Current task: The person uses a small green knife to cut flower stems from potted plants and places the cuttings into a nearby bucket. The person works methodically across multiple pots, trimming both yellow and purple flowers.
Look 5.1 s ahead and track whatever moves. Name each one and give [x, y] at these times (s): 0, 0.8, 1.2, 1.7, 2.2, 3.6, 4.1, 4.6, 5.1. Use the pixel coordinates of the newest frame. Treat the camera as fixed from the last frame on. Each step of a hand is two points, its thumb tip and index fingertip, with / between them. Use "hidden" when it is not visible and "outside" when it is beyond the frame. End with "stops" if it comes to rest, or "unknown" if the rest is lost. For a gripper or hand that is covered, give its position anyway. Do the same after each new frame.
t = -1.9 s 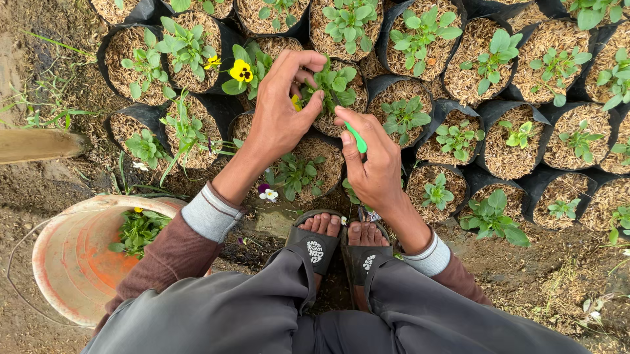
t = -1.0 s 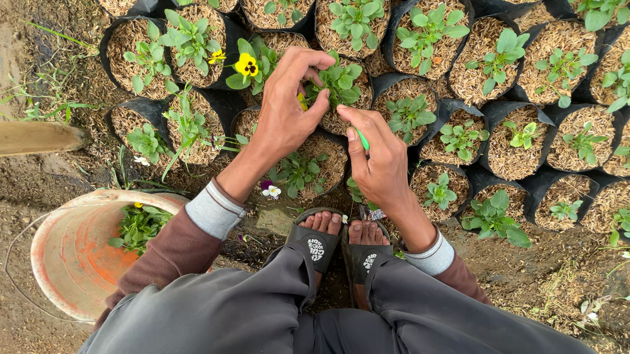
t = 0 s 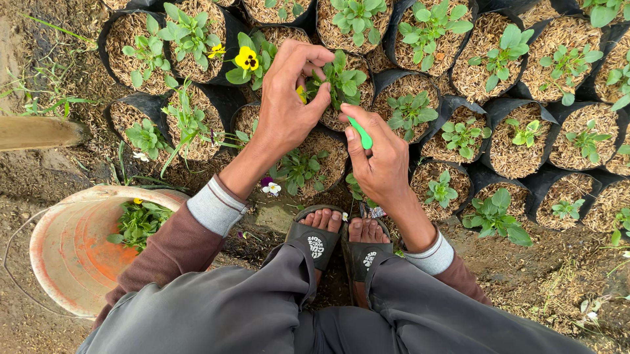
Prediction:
small green-handled knife: [353, 123] [407, 119] [411, 128] [399, 133] [374, 131] [357, 99] [353, 97] [381, 114] [388, 112]
leafy green stem cutting: hidden [351, 113] [372, 144] [339, 150] hidden hidden hidden hidden hidden
small yellow flower: [301, 93] [301, 93] [301, 93] [301, 93] [301, 93] hidden [323, 80] [274, 212] [297, 192]
left hand: [326, 86]/[329, 59] [354, 114]/[346, 84] [366, 128]/[367, 108] [345, 158]/[340, 138] [155, 228]/[134, 219] [321, 83]/[314, 79] [327, 89]/[325, 79] [278, 209]/[279, 198] [328, 138]/[324, 112]
right hand: [349, 127]/[345, 106] [390, 145]/[406, 128] [397, 146]/[411, 137] [384, 152]/[397, 139] [365, 150]/[372, 133] [354, 110]/[350, 99] [349, 109]/[345, 97] [377, 124]/[374, 114] [383, 124]/[383, 117]

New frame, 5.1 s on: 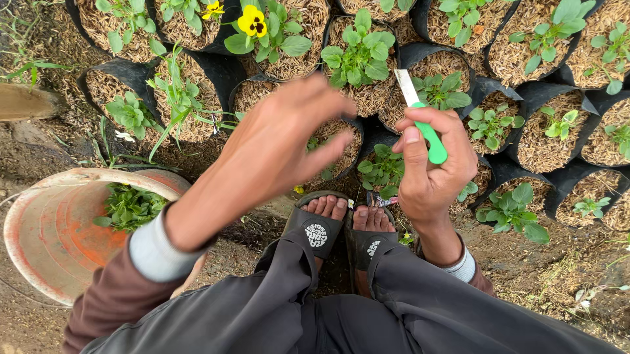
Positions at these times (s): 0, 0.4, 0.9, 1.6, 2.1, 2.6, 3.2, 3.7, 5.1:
small green-handled knife: [418, 111] [422, 112] [405, 100] [377, 88] [385, 85] [382, 81] [381, 85] [411, 98] [427, 113]
small green leaf cutting: hidden hidden hidden hidden [357, 37] [357, 37] [357, 35] [346, 57] [116, 190]
left hand: [345, 141]/[344, 111] [369, 80]/[375, 32] [354, 37]/[355, 22] [361, 52]/[359, 23] [349, 45]/[353, 25] [350, 46]/[354, 27] [347, 43]/[352, 22] [341, 69]/[343, 46] [121, 186]/[116, 179]
right hand: [412, 126]/[411, 116] [414, 127]/[415, 116] [396, 114]/[396, 99] [368, 100]/[368, 84] [377, 98]/[377, 81] [375, 95]/[375, 78] [374, 100]/[374, 83] [397, 112]/[402, 96] [419, 130]/[422, 120]

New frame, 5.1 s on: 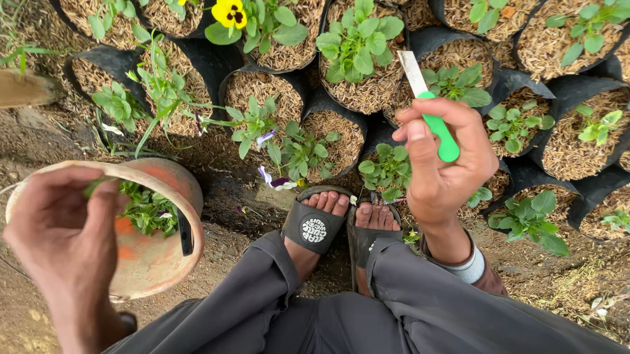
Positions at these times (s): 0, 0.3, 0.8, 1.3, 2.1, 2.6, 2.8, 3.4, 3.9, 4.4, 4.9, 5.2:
small green-handled knife: [427, 102] [421, 97] [371, 85] [370, 86] [374, 72] [374, 71] [376, 71] [386, 69] [382, 65] stops
left hand: [103, 181]/[98, 174] [120, 239]/[99, 239] [326, 84]/[340, 48] [338, 29]/[347, 8] [337, 52]/[341, 14] [344, 49]/[333, 19] [349, 44]/[332, 23] [337, 41]/[335, 23] [335, 47]/[336, 28] [337, 44]/[336, 29] [343, 43]/[337, 33] [343, 43]/[342, 27]
right hand: [417, 122]/[422, 111] [415, 115]/[417, 105] [365, 101]/[365, 87] [362, 102]/[362, 88] [367, 85]/[366, 70] [367, 84]/[367, 75] [370, 86]/[369, 73] [388, 80]/[392, 65] [385, 73]/[384, 59] [388, 73]/[385, 60] [386, 74]/[384, 58] [383, 72]/[383, 55]

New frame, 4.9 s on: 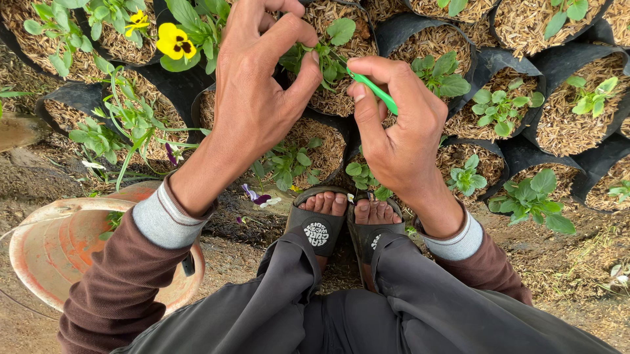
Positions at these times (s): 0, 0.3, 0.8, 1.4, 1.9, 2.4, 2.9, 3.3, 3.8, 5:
small green-handled knife: [356, 76] [355, 76] [360, 79] [401, 96] [337, 124] [347, 120] [347, 114] [335, 114] [325, 107] [330, 107]
thin green shoot cutting: [313, 48] [316, 49] [320, 46] [215, 100] [106, 270] hidden hidden hidden hidden hidden
left hand: [311, 57]/[302, 49] [311, 57]/[307, 43] [315, 51]/[308, 42] [208, 106]/[207, 103] [99, 279]/[96, 272] [223, 209]/[206, 184] [295, 98]/[285, 80] [287, 86]/[278, 66] [290, 88]/[272, 78] [289, 90]/[276, 88]
right hand: [362, 83]/[358, 68] [358, 83]/[355, 65] [362, 84]/[360, 70] [404, 103]/[409, 90] [340, 130]/[344, 119] [350, 126]/[351, 114] [351, 121]/[352, 109] [338, 124]/[339, 107] [328, 113]/[325, 100] [335, 110]/[324, 101]

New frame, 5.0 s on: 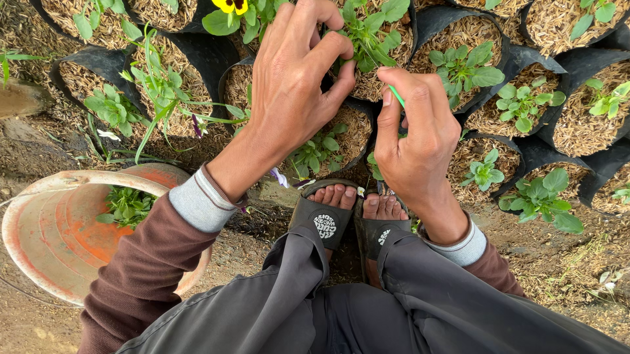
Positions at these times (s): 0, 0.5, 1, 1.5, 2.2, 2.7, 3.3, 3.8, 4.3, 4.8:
small green-handled knife: [388, 84] [387, 81] [388, 81] [390, 81] [394, 84] [382, 83] [383, 87] [382, 93] [388, 97] [391, 122]
tiny green sprig: hidden hidden hidden hidden hidden hidden hidden [353, 56] [330, 56] [254, 131]
left hand: [343, 65]/[335, 59] [343, 66]/[334, 61] [341, 66]/[330, 59] [339, 64]/[330, 59] [339, 66]/[328, 59] [341, 67]/[326, 62] [349, 72]/[342, 41] [345, 66]/[342, 51] [317, 65]/[314, 55] [208, 122]/[241, 108]
right hand: [391, 88]/[386, 75] [389, 84]/[385, 73] [390, 88]/[392, 75] [394, 89]/[394, 75] [397, 90]/[397, 75] [382, 90]/[387, 75] [382, 94]/[387, 78] [382, 102]/[387, 85] [388, 107]/[395, 88] [390, 132]/[396, 115]

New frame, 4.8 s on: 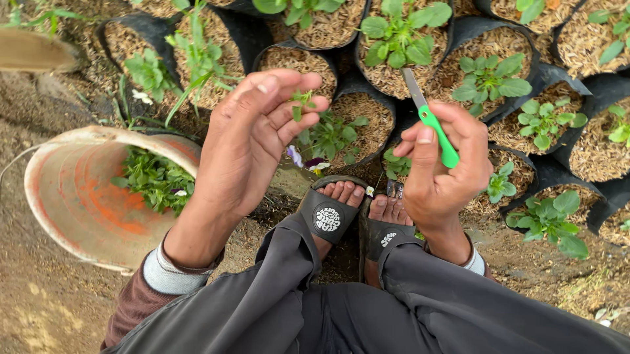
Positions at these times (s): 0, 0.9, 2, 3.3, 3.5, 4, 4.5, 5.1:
small green-handled knife: [428, 116] [455, 139] [358, 175] [344, 174] [343, 175] [343, 177] [341, 179] [342, 185]
purple and white flower stem: [317, 164] [317, 164] [297, 164] [313, 177] [312, 177] [313, 178] [314, 182] [309, 183]
left hand: [263, 85]/[294, 79] [72, 239]/[54, 226] [313, 164]/[298, 138] [317, 176]/[307, 162] [318, 176]/[306, 159] [317, 175]/[307, 155] [318, 180]/[310, 160] [314, 171]/[304, 159]
right hand: [427, 125]/[434, 110] [461, 145]/[474, 128] [369, 179]/[371, 172] [342, 182]/[350, 171] [341, 185]/[349, 173] [342, 185]/[349, 176] [339, 186]/[347, 178] [343, 190]/[350, 186]

